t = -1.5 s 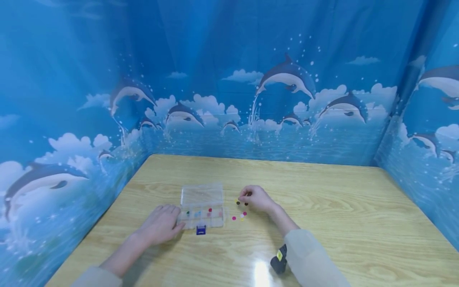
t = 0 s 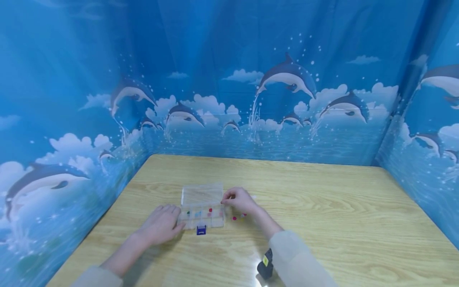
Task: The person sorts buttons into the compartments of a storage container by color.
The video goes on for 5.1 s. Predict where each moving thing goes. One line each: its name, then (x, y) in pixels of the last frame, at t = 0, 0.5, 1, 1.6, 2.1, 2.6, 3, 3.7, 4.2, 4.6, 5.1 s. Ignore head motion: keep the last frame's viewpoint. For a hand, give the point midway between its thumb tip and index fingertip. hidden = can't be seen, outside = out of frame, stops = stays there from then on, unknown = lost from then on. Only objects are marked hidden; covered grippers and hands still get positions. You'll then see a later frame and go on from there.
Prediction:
orange button: (222, 203) (219, 206) (218, 210) stops
right hand: (222, 203) (219, 206) (218, 206) (224, 202) (234, 195) (244, 191) (251, 192) (254, 197) stops

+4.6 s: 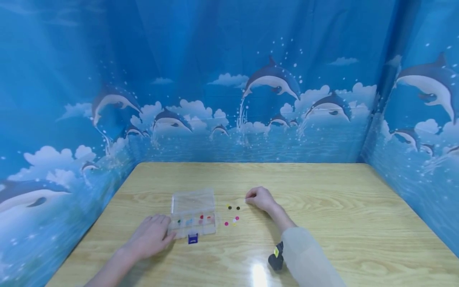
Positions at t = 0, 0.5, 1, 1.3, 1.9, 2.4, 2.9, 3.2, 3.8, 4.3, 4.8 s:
white button: (244, 201) (244, 201) (245, 202) (245, 201) (245, 202) (239, 200) (226, 195) (218, 196) (206, 201) (195, 207) (187, 214)
right hand: (245, 200) (245, 201) (246, 202) (246, 202) (246, 204) (240, 200) (227, 195) (218, 195) (206, 201) (195, 208) (187, 213)

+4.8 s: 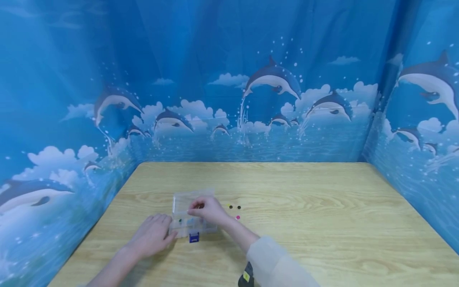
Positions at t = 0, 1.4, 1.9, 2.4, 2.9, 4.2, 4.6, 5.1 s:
white button: (187, 213) (178, 229) stops
right hand: (187, 213) (177, 226) (183, 213) (198, 202) (217, 197) (232, 216) (233, 219) (235, 219)

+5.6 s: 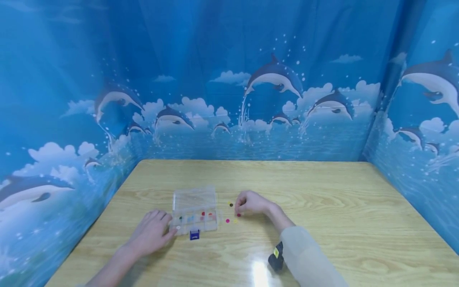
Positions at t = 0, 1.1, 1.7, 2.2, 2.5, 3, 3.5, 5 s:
white button: (235, 214) (228, 203) (218, 203) (208, 207) (198, 208) (184, 213) (178, 217) (179, 219)
right hand: (236, 212) (227, 201) (218, 202) (208, 206) (198, 208) (183, 213) (178, 217) (178, 216)

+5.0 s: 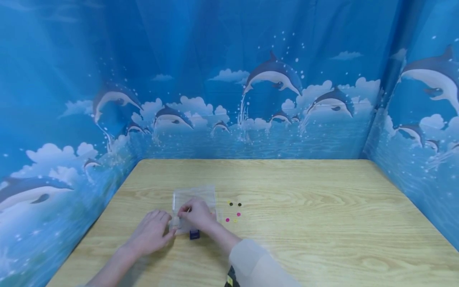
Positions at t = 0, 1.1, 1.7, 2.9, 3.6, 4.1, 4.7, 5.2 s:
right hand: (178, 215) (211, 193) (232, 184) (238, 201) (238, 203) (238, 205) (240, 206) (240, 202)

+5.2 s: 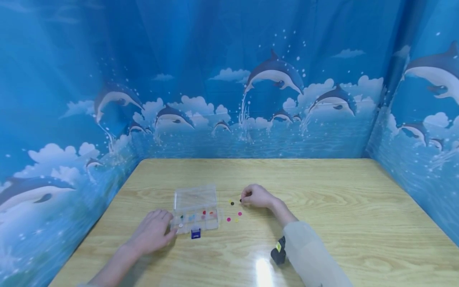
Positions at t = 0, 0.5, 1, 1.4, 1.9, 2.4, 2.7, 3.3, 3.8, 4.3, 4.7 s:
black button: (241, 200) (237, 194) (228, 190) (219, 192) (210, 197) (198, 204) (192, 208) (189, 213) (187, 216) (191, 222) (191, 222)
right hand: (241, 202) (238, 195) (228, 191) (220, 193) (211, 199) (199, 206) (193, 210) (189, 213) (188, 217) (188, 217) (194, 207)

